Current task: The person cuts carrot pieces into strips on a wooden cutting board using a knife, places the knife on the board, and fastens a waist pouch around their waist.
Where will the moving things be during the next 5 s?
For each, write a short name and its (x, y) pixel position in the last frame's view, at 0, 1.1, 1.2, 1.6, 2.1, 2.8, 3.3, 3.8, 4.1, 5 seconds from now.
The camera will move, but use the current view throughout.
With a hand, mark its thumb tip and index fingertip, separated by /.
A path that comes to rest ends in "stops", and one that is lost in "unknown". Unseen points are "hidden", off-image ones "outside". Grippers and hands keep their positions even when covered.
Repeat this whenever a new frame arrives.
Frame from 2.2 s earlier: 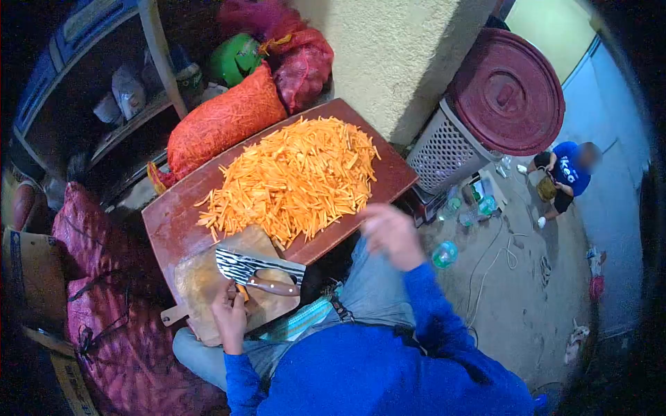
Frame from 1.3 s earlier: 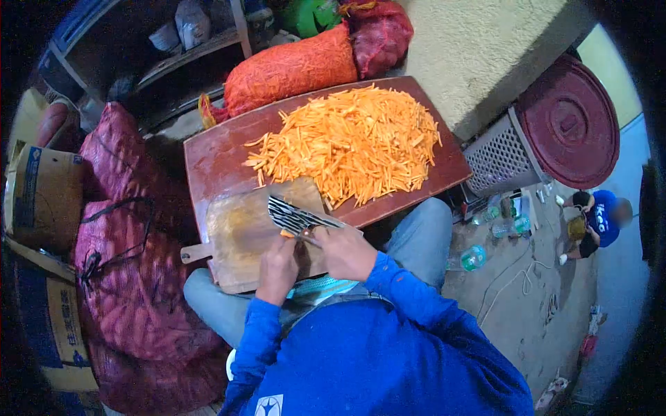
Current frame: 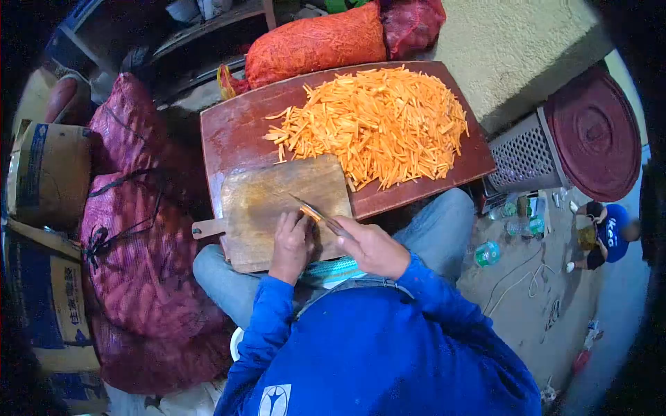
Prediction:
striped cleaver with wooden handle: (323, 218) (309, 215) (308, 211) (313, 217) (314, 220) (316, 220) (331, 186) (311, 211) (315, 192) (323, 193)
left hand: (310, 229)/(310, 216) (300, 228)/(300, 217) (299, 226)/(298, 218) (298, 224)/(298, 217) (299, 228)/(299, 215) (273, 222)/(264, 206) (279, 222)/(275, 207) (291, 234)/(285, 214) (267, 278)/(262, 265) (246, 291)/(234, 278)
right hand: (339, 242)/(330, 221) (330, 238)/(322, 217) (332, 237)/(322, 215) (336, 244)/(329, 227) (336, 248)/(328, 222) (344, 235)/(336, 223) (347, 210)/(343, 199) (333, 239)/(330, 223) (337, 225)/(332, 203) (447, 214)/(462, 191)

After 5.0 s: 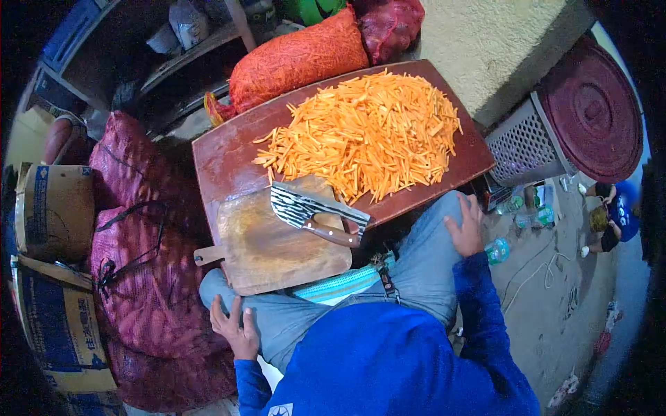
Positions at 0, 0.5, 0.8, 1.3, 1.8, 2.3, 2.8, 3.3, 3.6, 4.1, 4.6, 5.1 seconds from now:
left hand: (249, 312)/(237, 301) (248, 309)/(235, 298) (250, 308)/(236, 297) (249, 308)/(235, 297) (261, 311)/(242, 300) (265, 311)/(254, 302) (423, 315)/(431, 305) (433, 334)/(438, 334) (436, 341)/(438, 336) (435, 339)/(437, 334) (441, 349)/(443, 344) (372, 315)/(368, 312)
right hand: (446, 219)/(460, 193) (447, 214)/(461, 189) (445, 213)/(458, 189) (449, 210)/(458, 188) (437, 225)/(441, 202) (429, 254)/(435, 230) (428, 343)/(429, 336) unknown

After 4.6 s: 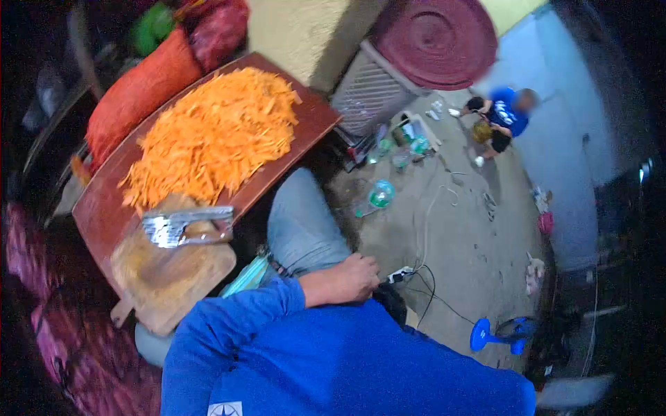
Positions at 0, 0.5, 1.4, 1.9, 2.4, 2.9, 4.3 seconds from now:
left hand: (366, 294)/(365, 290) (271, 291)/(266, 291) (273, 288)/(273, 263) (260, 295)/(265, 271) (262, 292)/(263, 271) (275, 290)/(268, 264) (272, 291)/(262, 273)

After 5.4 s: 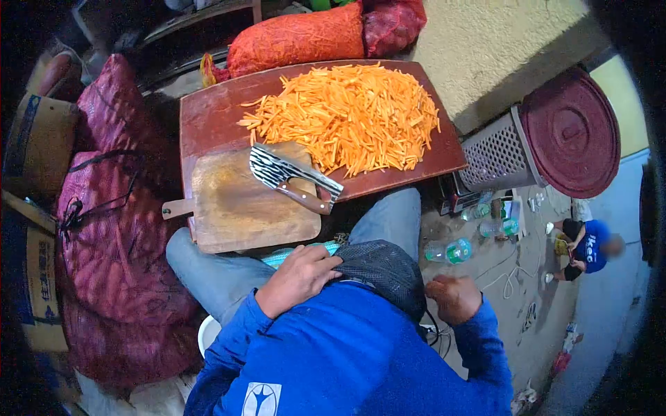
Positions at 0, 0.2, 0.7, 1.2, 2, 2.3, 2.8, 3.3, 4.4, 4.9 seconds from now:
white plastic basin: (210, 335) (210, 335) (210, 335) (210, 335) (210, 335) (210, 335) (210, 335) (210, 335) (242, 339) (214, 337)
left hand: (337, 277)/(340, 261) (336, 275)/(340, 260) (367, 293)/(374, 279) (339, 295)/(348, 279) (286, 294)/(288, 282) (333, 281)/(330, 274) (291, 291)/(287, 285) (197, 291)/(193, 286) (218, 317)/(218, 314) (213, 304)/(206, 294)
right hand: (436, 299)/(429, 294) (444, 314)/(438, 311) (432, 349)/(433, 345) (421, 246)/(416, 252) (424, 295)/(417, 286) (422, 291)/(418, 284) (421, 271)/(419, 268) (424, 240)/(427, 232) (421, 231)/(425, 221) (412, 229)/(417, 229)

